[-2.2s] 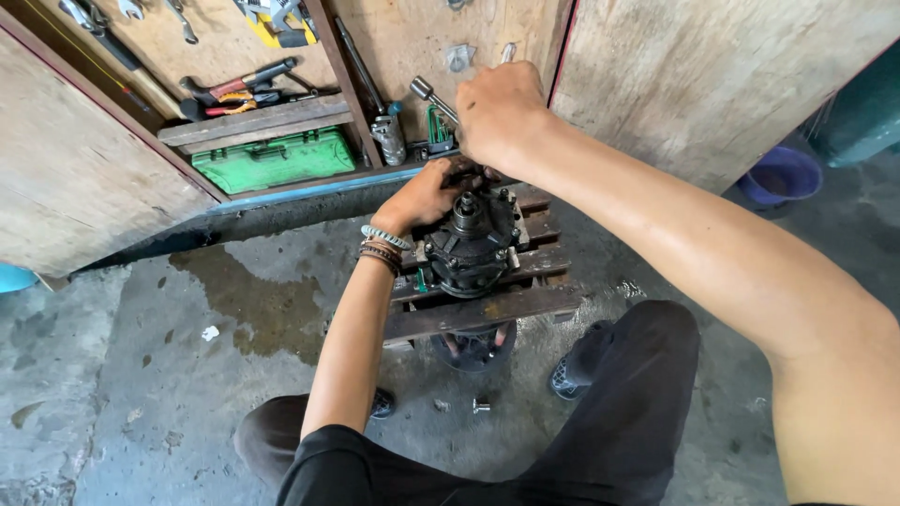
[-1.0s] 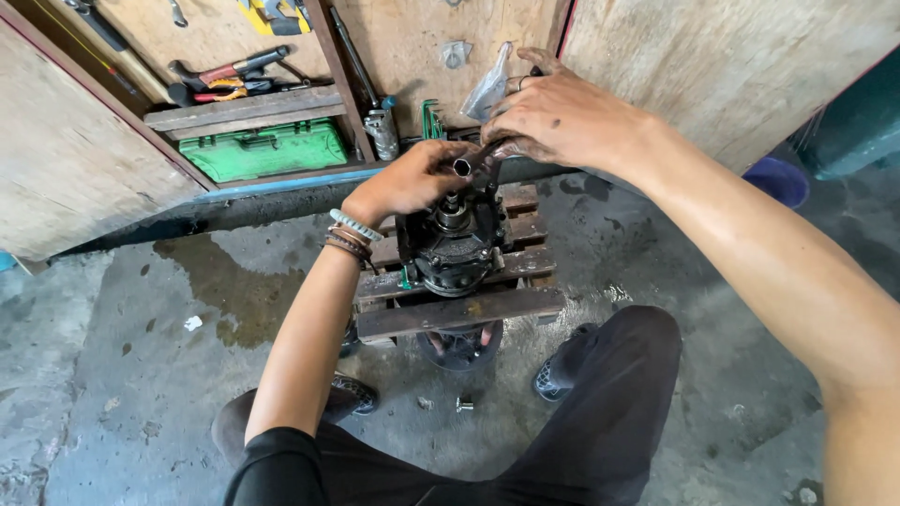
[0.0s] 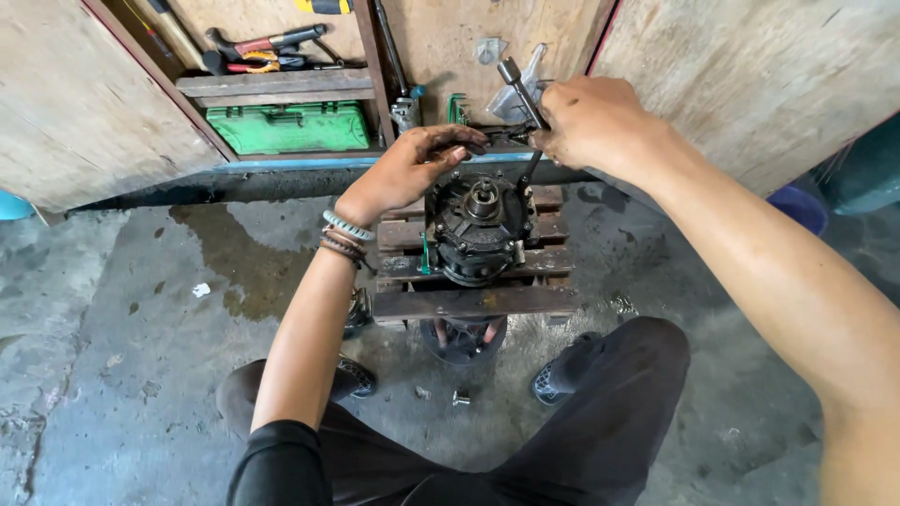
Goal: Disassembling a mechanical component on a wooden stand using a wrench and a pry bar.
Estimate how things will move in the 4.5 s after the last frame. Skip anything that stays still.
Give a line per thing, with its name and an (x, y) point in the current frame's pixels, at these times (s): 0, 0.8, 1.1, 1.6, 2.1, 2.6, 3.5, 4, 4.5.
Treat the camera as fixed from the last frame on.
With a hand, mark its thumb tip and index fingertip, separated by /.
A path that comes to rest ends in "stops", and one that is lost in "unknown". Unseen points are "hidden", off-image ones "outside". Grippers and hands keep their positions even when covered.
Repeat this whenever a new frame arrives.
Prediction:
Y-shaped metal socket wrench: (540, 126) (532, 96) (474, 140) (446, 178) (452, 187) (470, 211) (469, 191) (469, 170) (472, 195)
left hand: (463, 153)/(484, 142) (421, 213)/(434, 183) (440, 236)/(443, 199) (445, 246)/(437, 218) (449, 250)/(439, 213) (469, 264)/(466, 230) (466, 237)/(467, 219) (463, 238)/(474, 217) (475, 235)/(470, 220)
right hand: (546, 140)/(570, 134) (561, 113)/(550, 76) (489, 143)/(470, 127) (474, 158)/(436, 167) (498, 175)/(446, 173) (504, 190)/(464, 201) (531, 113)/(399, 127) (483, 186)/(497, 188) (504, 172)/(480, 183)

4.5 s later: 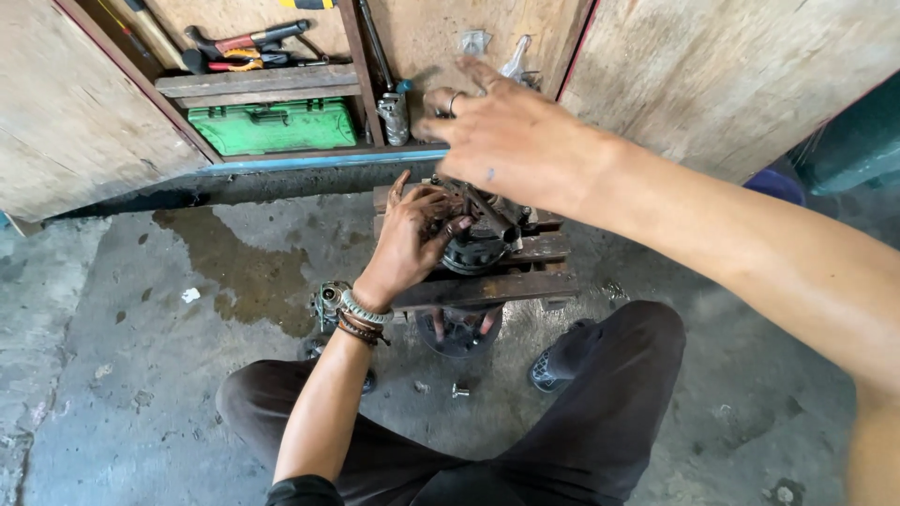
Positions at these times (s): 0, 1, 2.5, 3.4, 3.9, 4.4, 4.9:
Y-shaped metal socket wrench: (464, 187) (460, 189) (472, 181) (467, 192) (470, 188) (459, 166) (474, 186)
right hand: (497, 163)/(472, 175) (499, 153)/(497, 163) (502, 149)/(460, 160) (501, 140)/(499, 154) (480, 173)/(504, 167) (487, 188)/(488, 190) (521, 144)/(469, 156)

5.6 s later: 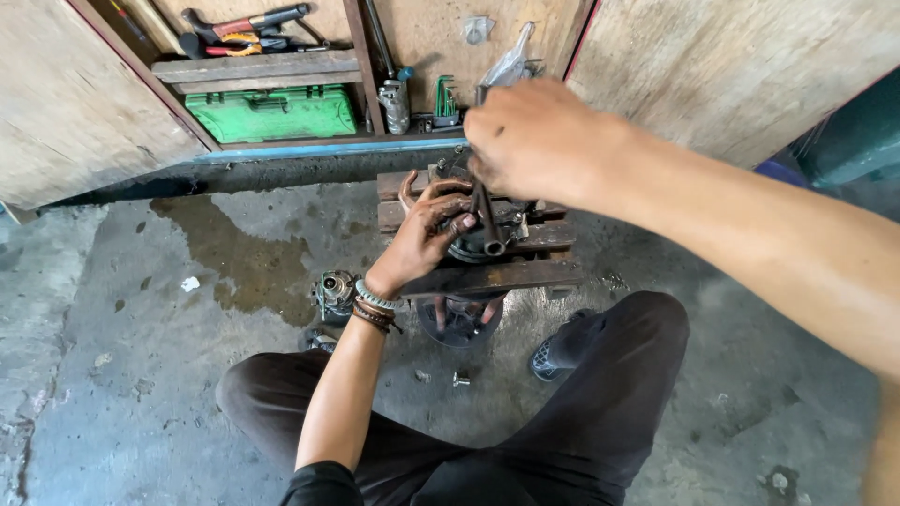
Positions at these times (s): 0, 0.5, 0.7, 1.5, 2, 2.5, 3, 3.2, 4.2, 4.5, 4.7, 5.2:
Y-shaped metal socket wrench: (480, 186) (456, 185) (456, 169) (464, 156) (466, 141) (446, 163) (456, 169) (458, 171) (441, 165) (436, 138) (454, 162) (448, 139)
left hand: (475, 225)/(479, 210) (472, 225)/(478, 206) (471, 224)/(477, 210) (477, 234)/(465, 187) (447, 230)/(442, 188) (453, 223)/(448, 198) (452, 223)/(446, 194) (454, 220)/(446, 194) (449, 210)/(452, 192) (453, 209)/(453, 196) stops
right hand: (490, 163)/(525, 161) (487, 161)/(496, 167) (485, 149)/(491, 163) (477, 177)/(492, 176) (480, 132)/(465, 113) (463, 153)/(440, 151) (484, 145)/(447, 159) (480, 155)/(449, 161) (466, 153)/(478, 156) (454, 167)/(475, 157) (481, 112)/(379, 104) (453, 176)/(471, 178)

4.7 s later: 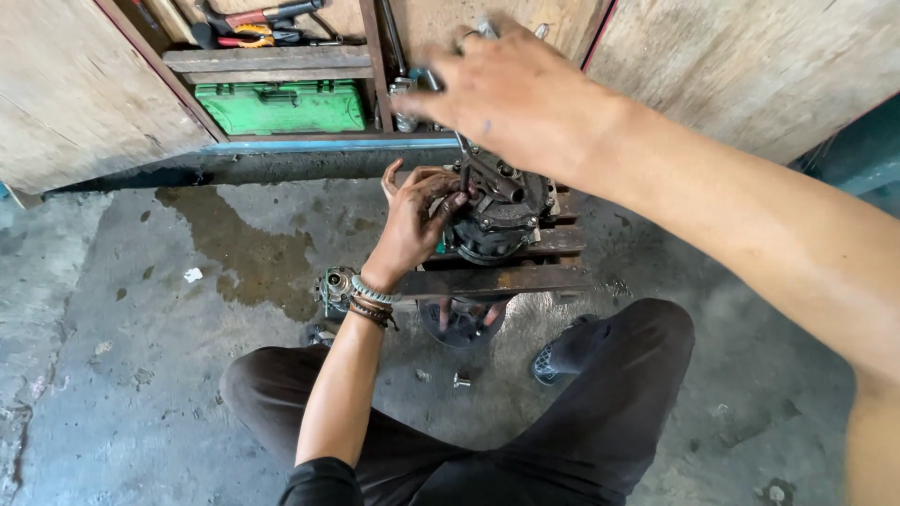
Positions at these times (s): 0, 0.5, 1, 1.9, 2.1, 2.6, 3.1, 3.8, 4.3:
Y-shaped metal socket wrench: (467, 156) (463, 132) (467, 158) (461, 155) (464, 129) (464, 154) (463, 141) (458, 126) (467, 158)
right hand: (499, 106)/(397, 94) (467, 169)/(484, 173) (504, 125)/(502, 135) (498, 112)/(521, 132) (479, 161)/(513, 166) (501, 109)/(483, 118) (456, 155)/(511, 154) (461, 170)/(488, 169) (487, 120)/(491, 136)

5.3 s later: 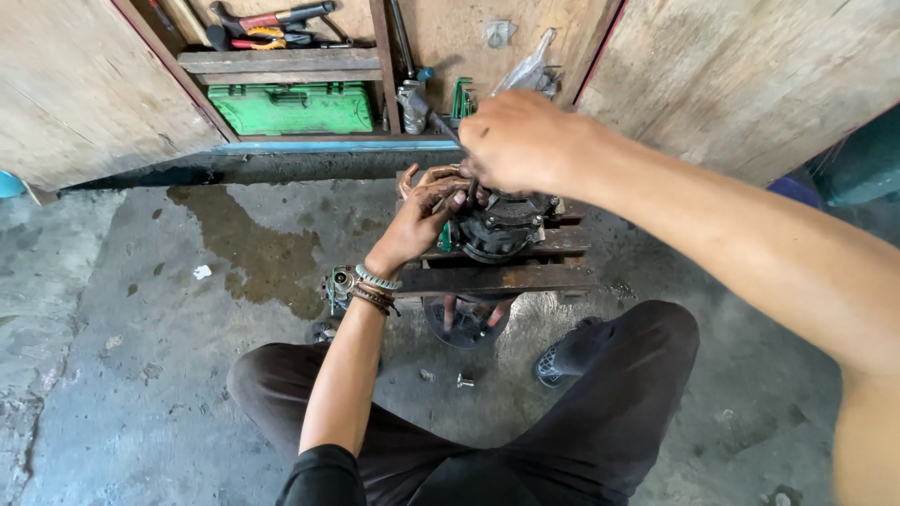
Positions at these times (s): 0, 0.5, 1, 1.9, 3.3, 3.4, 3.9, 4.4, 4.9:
Y-shaped metal socket wrench: (465, 149) (468, 155) (463, 143) (463, 163) (566, 105) (568, 100) (563, 111) stops
left hand: (464, 202)/(475, 189) (469, 207)/(474, 194) (466, 206)/(473, 197) (464, 203)/(472, 186) (498, 154)/(509, 122) (505, 138)/(517, 116) (512, 144)/(519, 139) (516, 140)/(538, 130) (519, 146)/(526, 127)
right hand: (486, 166)/(512, 160) (536, 96)/(457, 30) (475, 150)/(509, 160) (495, 125)/(508, 149) (610, 88)/(565, 79) (586, 115)/(569, 82) (576, 128)/(558, 97) (575, 140)/(550, 99) (575, 127)/(549, 103)

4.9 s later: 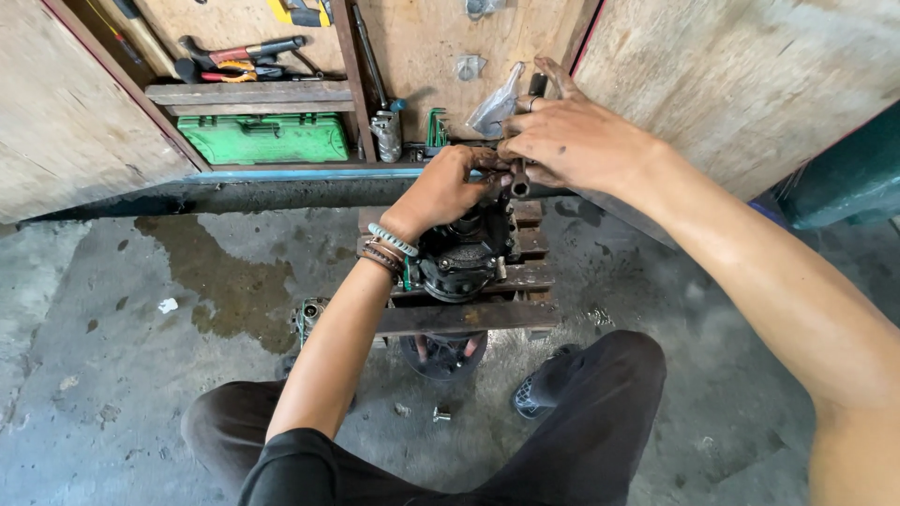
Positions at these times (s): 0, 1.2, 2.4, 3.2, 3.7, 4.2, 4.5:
Y-shaped metal socket wrench: (522, 159) (515, 141) (522, 158) (520, 144) (517, 149) (507, 147) (513, 132)
left hand: (484, 189)/(491, 171) (512, 190)/(512, 171) (509, 184)/(510, 166) (499, 184)/(495, 170) (507, 184)/(503, 167) (507, 186)/(496, 176) (505, 184)/(502, 165)
right hand: (537, 172)/(511, 150) (532, 158)/(548, 151) (562, 137)/(534, 134) (555, 130)/(523, 129) (556, 121)/(525, 95) (510, 152)/(533, 140) (541, 139)/(541, 121)

